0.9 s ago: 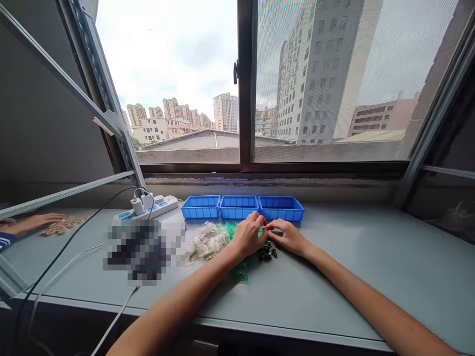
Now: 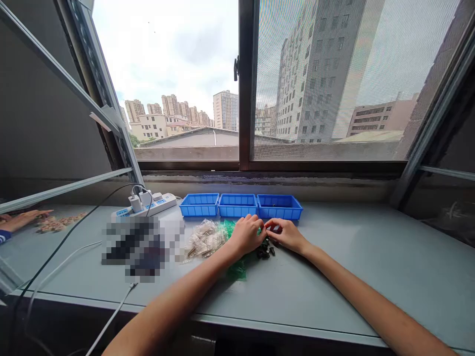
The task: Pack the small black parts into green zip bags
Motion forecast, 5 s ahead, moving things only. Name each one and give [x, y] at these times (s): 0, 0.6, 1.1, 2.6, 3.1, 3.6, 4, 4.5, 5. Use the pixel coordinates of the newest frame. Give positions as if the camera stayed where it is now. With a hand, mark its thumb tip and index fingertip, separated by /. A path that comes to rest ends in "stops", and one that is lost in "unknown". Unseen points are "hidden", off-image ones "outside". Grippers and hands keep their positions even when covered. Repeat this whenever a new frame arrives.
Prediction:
small black part: [263, 226] [264, 227] [262, 221] [264, 219] [269, 218] [273, 215] [279, 210] hidden hidden
right hand: [265, 231]/[263, 232] [266, 231]/[264, 231] [265, 223]/[262, 219] [265, 223]/[262, 221] [268, 217]/[266, 217] [271, 214]/[271, 214] [277, 209]/[277, 208] [266, 232]/[260, 229] [265, 238]/[261, 235]

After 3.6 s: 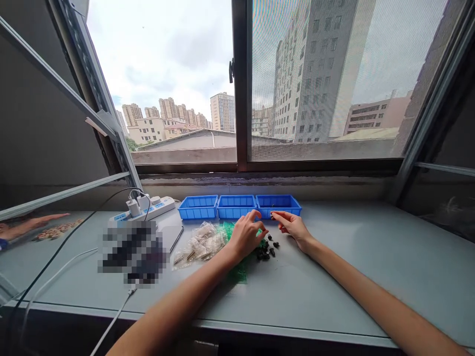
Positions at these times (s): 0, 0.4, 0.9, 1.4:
right hand: [270, 215]/[270, 215] [276, 209]/[276, 209] [266, 233]/[259, 230] [265, 239]/[260, 236]

